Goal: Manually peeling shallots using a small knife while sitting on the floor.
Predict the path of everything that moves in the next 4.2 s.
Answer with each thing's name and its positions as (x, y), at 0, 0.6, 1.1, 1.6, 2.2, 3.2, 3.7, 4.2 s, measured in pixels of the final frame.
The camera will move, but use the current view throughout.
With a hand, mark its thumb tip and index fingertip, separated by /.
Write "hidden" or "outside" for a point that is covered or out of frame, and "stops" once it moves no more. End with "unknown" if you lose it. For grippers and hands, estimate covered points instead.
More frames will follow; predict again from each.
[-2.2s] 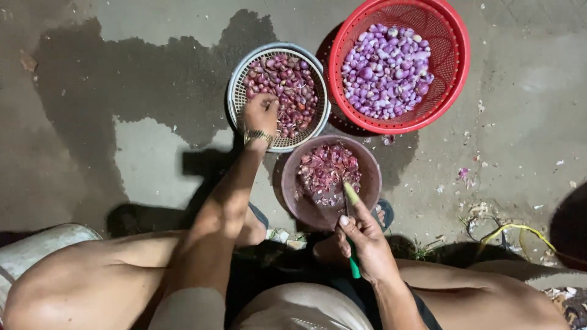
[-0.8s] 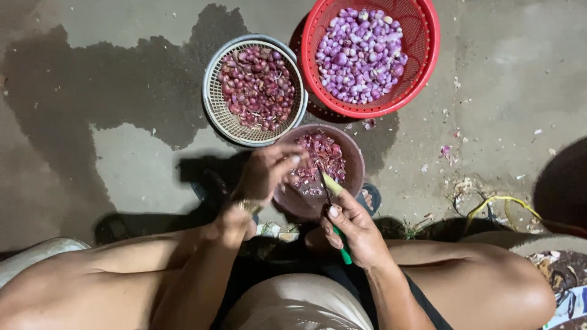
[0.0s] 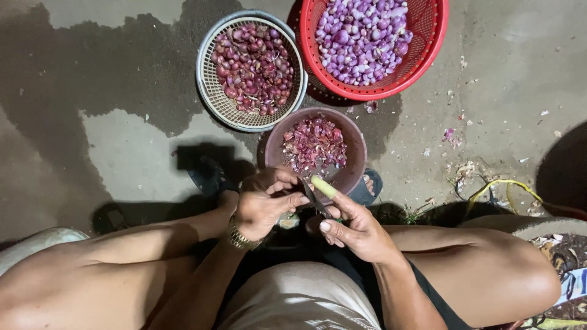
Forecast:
small knife with green handle: (321, 209) (337, 206) (324, 210) (338, 205) (327, 212) (334, 209) (327, 212) (337, 207)
small purple shallot: (301, 189) (310, 188) (303, 187) (305, 184) (306, 188) (311, 187) (308, 188) (314, 184)
left hand: (308, 195)/(298, 183) (302, 186)/(309, 169) (310, 194)/(298, 183) (297, 182)/(303, 176) (305, 193)/(300, 182) (309, 190)/(308, 177) (308, 191)/(303, 180) (308, 189)/(312, 174)
right hand: (325, 223)/(321, 182) (336, 212)/(329, 181) (325, 225)/(323, 184) (334, 208)/(331, 172) (327, 221)/(322, 184) (333, 216)/(330, 180) (327, 220)/(323, 184) (335, 212)/(332, 179)

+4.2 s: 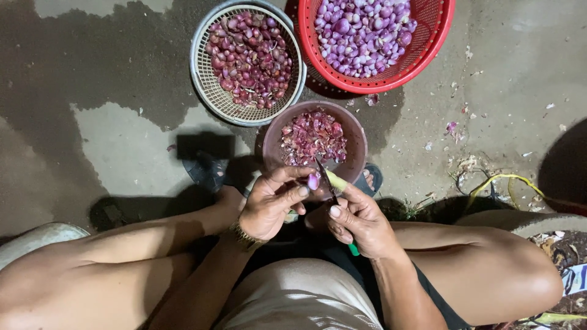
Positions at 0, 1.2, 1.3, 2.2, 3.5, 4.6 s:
left hand: (306, 187)/(310, 171) (309, 189)/(306, 172) (309, 190)/(307, 174) (305, 187)/(306, 171) (301, 184)/(302, 172) (308, 194)/(302, 186)

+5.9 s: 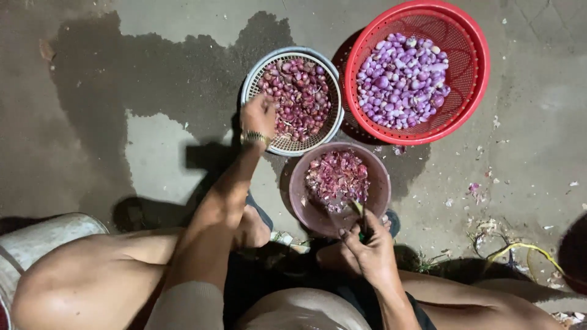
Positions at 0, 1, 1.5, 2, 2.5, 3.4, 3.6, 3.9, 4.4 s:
small knife with green handle: (361, 229) (359, 242) (355, 253) (347, 246) (349, 246) (353, 247) (350, 246) (350, 246) (359, 248)
small purple shallot: hidden (332, 189) (337, 223) (331, 221) (333, 224) (336, 220) (338, 224) (340, 228) (336, 220)
left hand: (272, 109)/(273, 102) (334, 192)/(335, 184) (339, 231)/(334, 216) (334, 226)/(330, 211) (341, 232)/(331, 218) (334, 222)/(329, 213) (344, 230)/(334, 220) (347, 234)/(339, 224) (335, 225)/(337, 211)
right hand: (346, 236)/(348, 208) (359, 239)/(351, 209) (355, 252)/(352, 214) (347, 259)/(350, 221) (349, 260)/(350, 220) (350, 259)/(352, 219) (350, 259)/(353, 220) (350, 256)/(350, 220) (356, 256)/(360, 214)

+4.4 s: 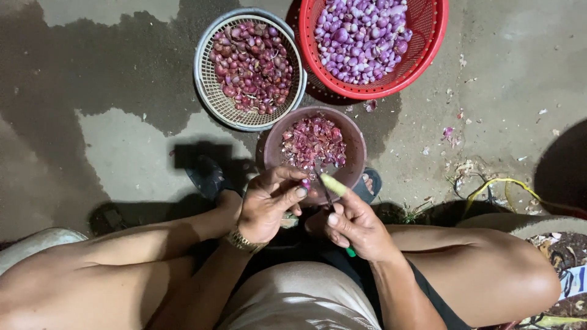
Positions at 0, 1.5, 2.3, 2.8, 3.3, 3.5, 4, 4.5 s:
left hand: (304, 189)/(304, 175) (307, 189)/(306, 178) (306, 190)/(301, 179) (306, 189)/(310, 175) (303, 187)/(306, 175) (304, 189)/(305, 178) (298, 184)/(297, 177) (309, 193)/(298, 188)
right hand: (330, 217)/(329, 175) (332, 216)/(327, 183) (324, 223)/(321, 185) (332, 213)/(328, 180) (329, 216)/(330, 172) (327, 218)/(326, 176) (327, 214)/(327, 175) (321, 222)/(320, 182)

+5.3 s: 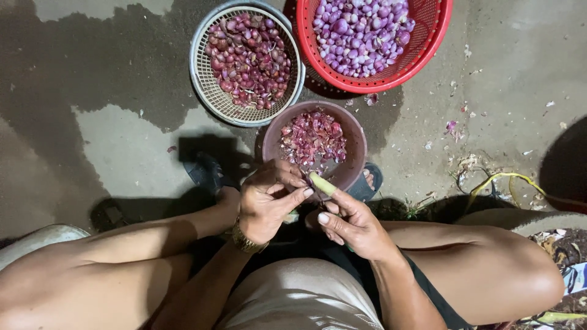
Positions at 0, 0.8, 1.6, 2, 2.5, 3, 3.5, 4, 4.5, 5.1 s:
small knife with green handle: (323, 206) (350, 200) (326, 189) (325, 188) (329, 201) (322, 213) (330, 211) (324, 212) stops
small purple shallot: (307, 185) (325, 128) hidden hidden hidden hidden hidden hidden hidden hidden
round reddish shallot: hidden hidden hidden hidden (276, 111) (298, 180) (296, 180) (296, 185) (302, 188) (303, 190)
left hand: (312, 189)/(302, 187) (332, 140)/(324, 119) (215, 77)/(204, 53) (220, 84)/(217, 69) (265, 112)/(271, 98) (295, 186)/(292, 168) (300, 194)/(295, 166) (304, 195)/(303, 167) (302, 204)/(305, 169) (300, 203)/(301, 180)
right hand: (323, 217)/(320, 181) (345, 190)/(349, 157) (317, 186)/(320, 154) (317, 185)/(318, 152) (324, 195)/(323, 162) (322, 211)/(316, 173) (327, 208)/(320, 169) (324, 215)/(315, 179) (324, 228)/(320, 180) (325, 229)/(316, 187)

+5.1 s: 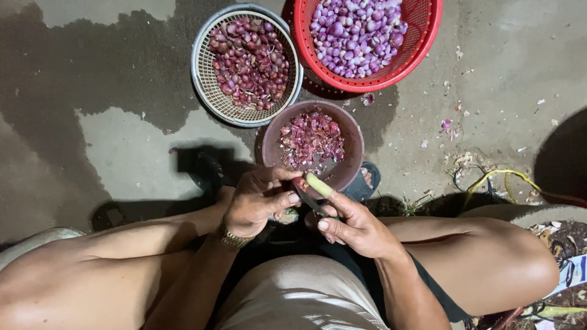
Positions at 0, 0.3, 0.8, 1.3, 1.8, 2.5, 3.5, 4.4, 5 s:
small knife with green handle: (321, 210) (319, 207) (322, 203) (322, 203) (336, 200) (326, 205) (378, 219) (349, 215) (324, 212)
round reddish shallot: (300, 184) (297, 185) (299, 190) (296, 190) (291, 182) (283, 190) (300, 173) (285, 162) (303, 184)
left hand: (297, 197)/(299, 174) (301, 199)/(297, 178) (308, 203)/(295, 186) (299, 199)/(302, 182) (288, 184)/(298, 169) (305, 191)/(301, 182) (300, 186)/(296, 161) (282, 179)/(281, 149) (306, 200)/(300, 175)
right hand: (322, 222)/(313, 181) (322, 218)/(312, 181) (320, 213)/(311, 183) (327, 210)/(317, 180) (336, 203)/(330, 170) (328, 212)/(320, 183) (376, 208)/(368, 182) (365, 208)/(367, 184) (320, 228)/(315, 180)

